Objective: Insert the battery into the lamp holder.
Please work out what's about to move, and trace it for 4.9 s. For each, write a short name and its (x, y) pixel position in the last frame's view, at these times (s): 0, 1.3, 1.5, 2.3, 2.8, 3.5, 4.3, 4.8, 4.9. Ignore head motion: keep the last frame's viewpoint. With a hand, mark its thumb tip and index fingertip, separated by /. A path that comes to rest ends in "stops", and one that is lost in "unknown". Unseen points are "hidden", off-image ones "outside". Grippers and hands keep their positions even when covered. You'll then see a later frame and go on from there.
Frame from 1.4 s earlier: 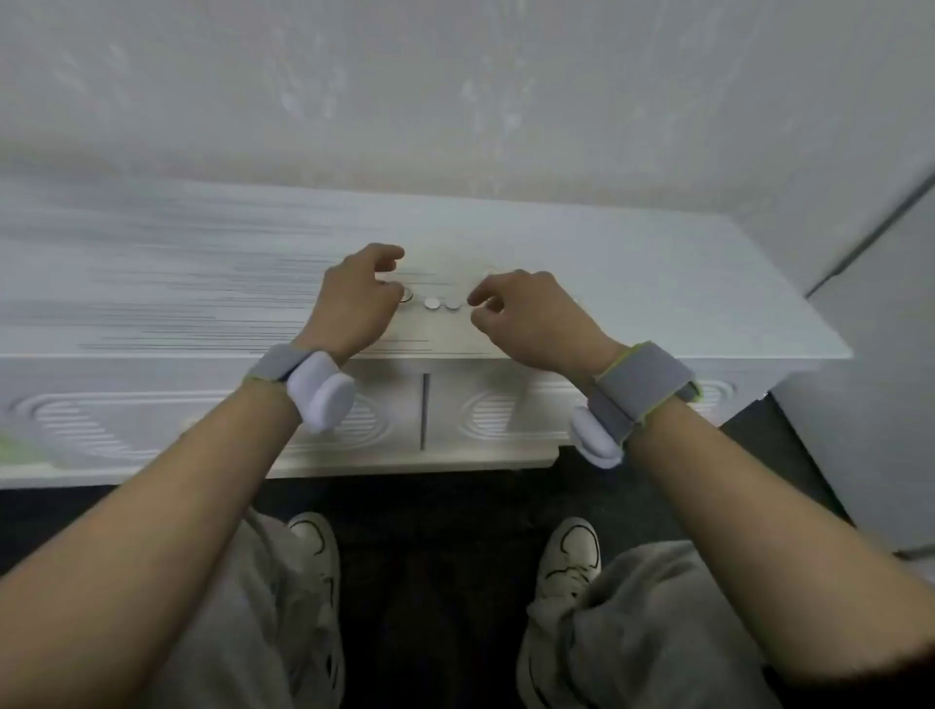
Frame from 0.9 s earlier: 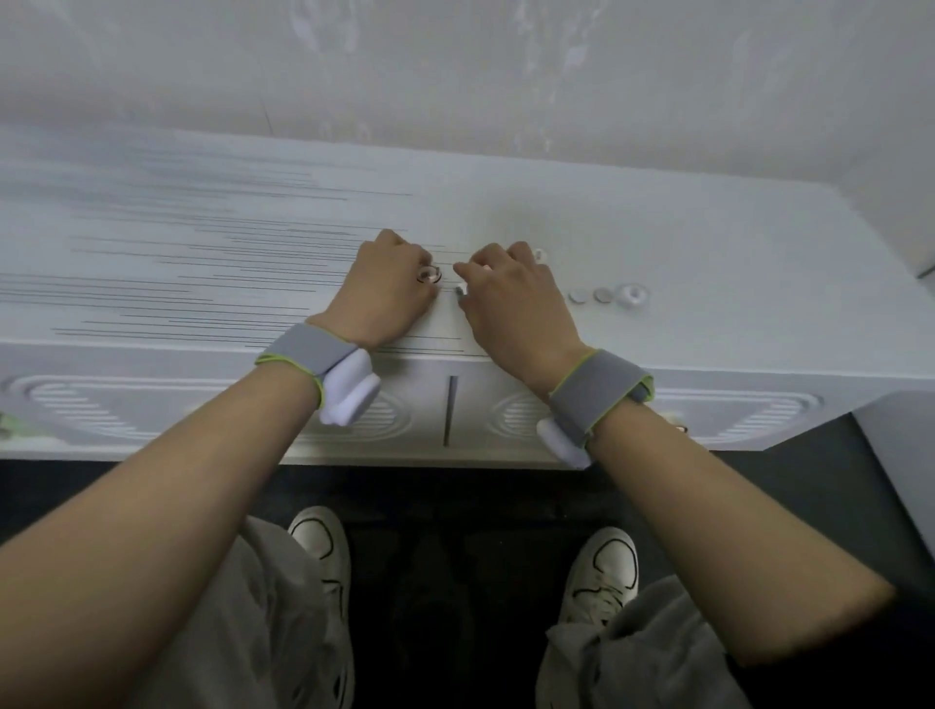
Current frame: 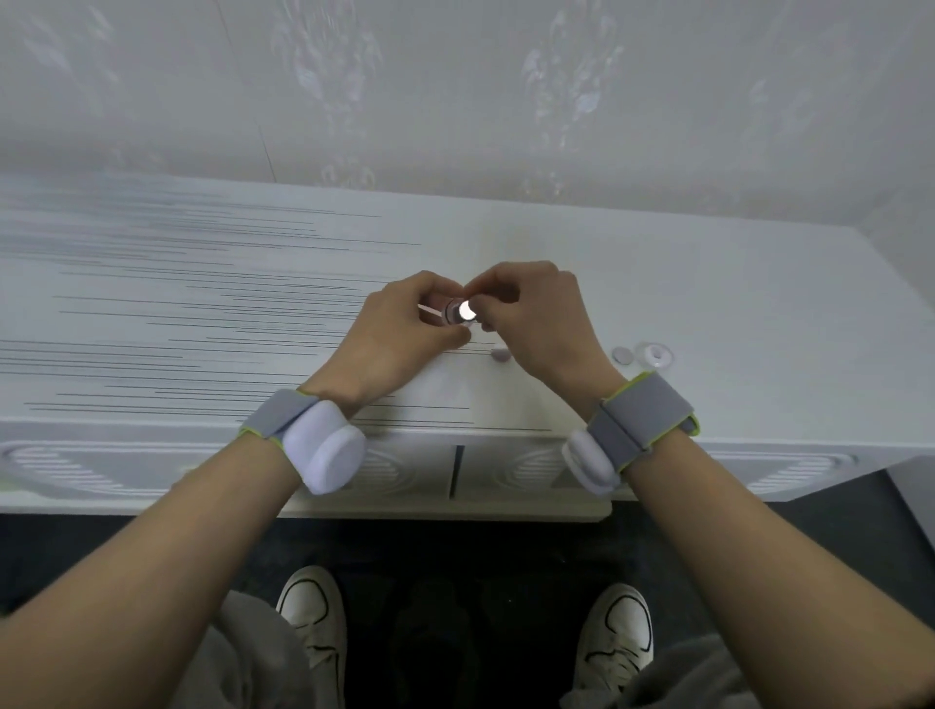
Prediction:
round lamp holder base: (454, 314) (473, 315) (479, 311) (496, 288) (502, 313) (496, 307) (486, 304) stops
clear LED lamp cap: (551, 315) (551, 315) (551, 315) (551, 315) (548, 312) (553, 288) (538, 295) (541, 278) (539, 277)
silver button battery: (500, 354) (478, 309) (485, 306) (500, 283) (503, 308) (500, 301) (489, 298) stops
left hand: (468, 330)/(472, 298) (483, 335)/(498, 300) (492, 327)/(503, 292) (496, 277)/(507, 275) (493, 305)/(519, 295) (494, 291)/(507, 295) (484, 284)/(496, 289) stops
right hand: (480, 301)/(462, 297) (490, 301)/(479, 303) (494, 296)/(487, 301) (591, 282)/(563, 279) (546, 308)/(547, 300) (549, 281)/(533, 269) (543, 290)/(535, 296) (542, 259)/(524, 268) (536, 260)/(521, 270)

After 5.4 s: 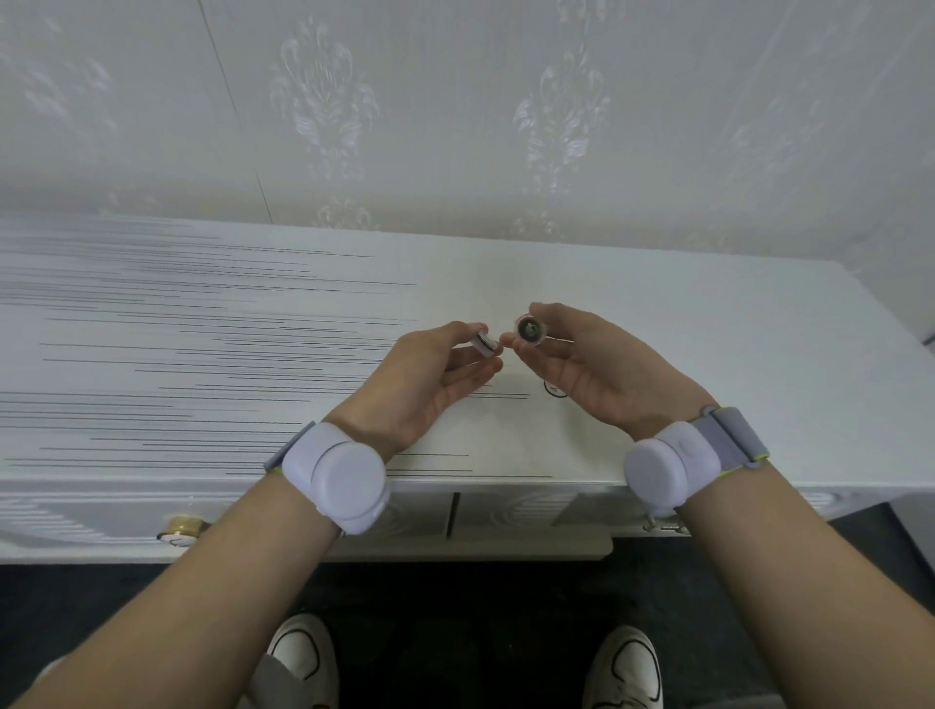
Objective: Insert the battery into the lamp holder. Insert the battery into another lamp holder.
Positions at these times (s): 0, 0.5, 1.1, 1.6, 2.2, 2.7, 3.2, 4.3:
clear LED lamp cap: (530, 329) (535, 332) (529, 337) (522, 329) (499, 341) (502, 348) (494, 336) (511, 349)
left hand: (484, 326)/(496, 330) (480, 328)/(496, 332) (487, 328)/(498, 335) (493, 332)/(508, 339) (490, 327)/(508, 342) (488, 337)/(510, 355) (487, 329)/(502, 336) (491, 339)/(500, 359)
right hand: (527, 311)/(521, 319) (532, 334)/(515, 336) (523, 338)/(526, 341) (530, 320)/(513, 320) (498, 341)/(492, 328) (500, 362)/(496, 341) (492, 338)/(492, 318) (494, 352)/(502, 366)

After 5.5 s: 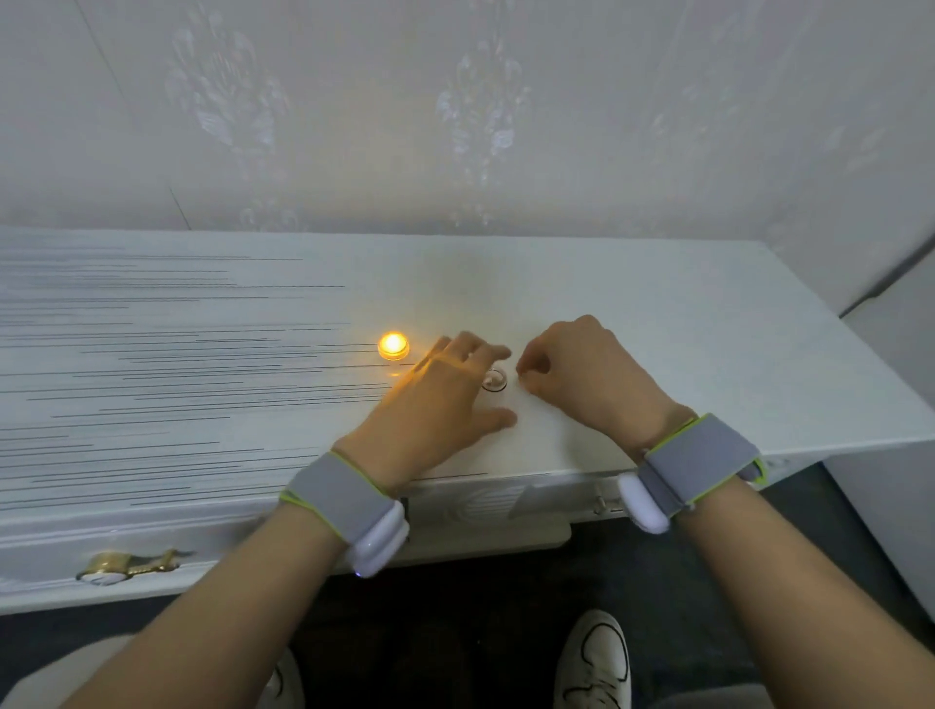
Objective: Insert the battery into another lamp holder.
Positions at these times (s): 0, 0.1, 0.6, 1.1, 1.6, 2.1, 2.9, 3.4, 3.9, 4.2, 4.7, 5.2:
round lamp holder base: (494, 380) (495, 382) (488, 372) (494, 374) (494, 376) (481, 332) (506, 353) (497, 359) (488, 351) stops
clear LED lamp cap: hidden hidden hidden hidden hidden hidden (518, 346) (509, 349) (498, 345) (496, 347) (496, 344) (499, 336)
left hand: (516, 407)/(511, 340) (511, 398)/(504, 348) (509, 384)/(503, 354) (513, 384)/(512, 353) (516, 387)/(520, 357) (500, 341)/(506, 316) (507, 330)/(524, 353) (502, 335)/(515, 350) (489, 327)/(505, 345) (489, 332)/(507, 349) stops
right hand: (526, 362)/(516, 366) (524, 354)/(514, 358) (500, 355)/(512, 361) (546, 385)/(549, 377) (492, 362)/(503, 364) (572, 389)/(592, 367) (496, 358)/(509, 337) (503, 349)/(498, 329) (487, 354)/(481, 337) (487, 354)/(483, 346) (489, 338)/(484, 351) (487, 340)/(480, 331)

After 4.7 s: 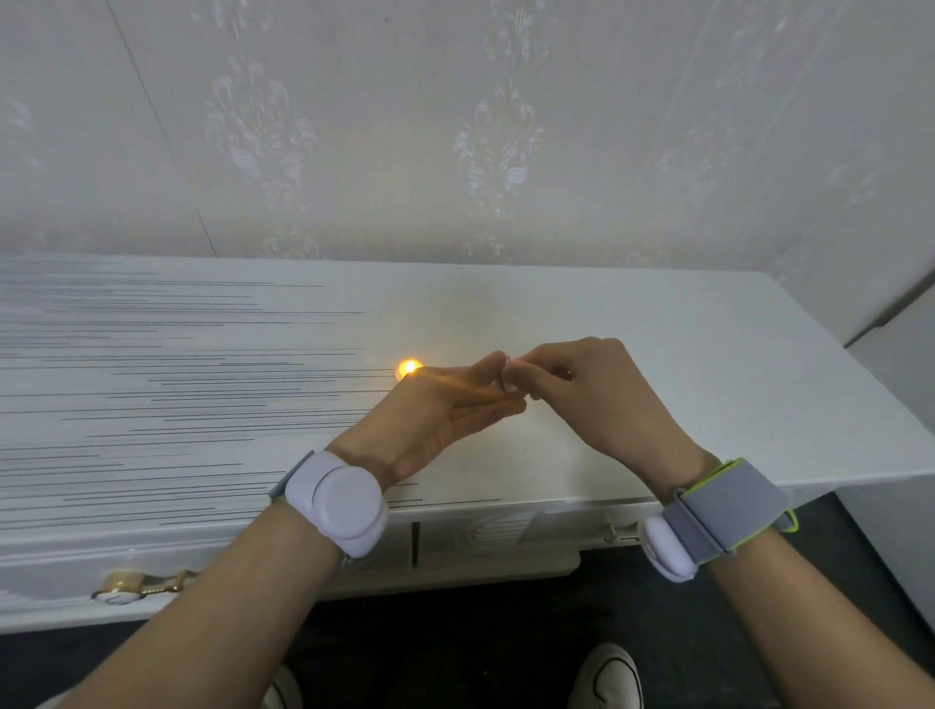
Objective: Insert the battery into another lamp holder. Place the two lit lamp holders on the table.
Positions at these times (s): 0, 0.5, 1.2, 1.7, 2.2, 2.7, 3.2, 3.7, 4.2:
round lamp holder base: (503, 379) (502, 375) (496, 373) (492, 381) (493, 384) (499, 380) (495, 387) (557, 373) (539, 379)
clear LED lamp cap: (511, 373) (514, 366) (507, 367) (504, 376) (503, 380) (515, 371) (511, 375) (559, 363) (541, 369)
left hand: (503, 372)/(518, 373) (507, 368)/(519, 373) (495, 347)/(520, 371) (499, 355)/(513, 385) (499, 355)/(515, 387) (499, 355)/(517, 390) (495, 362)/(511, 392) (417, 340)/(391, 303) (436, 373)/(411, 325)
right hand: (504, 367)/(499, 379) (503, 370)/(495, 360) (502, 375)/(493, 355) (497, 381)/(492, 338) (501, 389)/(494, 368) (495, 370)/(503, 396) (492, 375)/(507, 401) (547, 387)/(554, 365) (531, 392)/(550, 388)

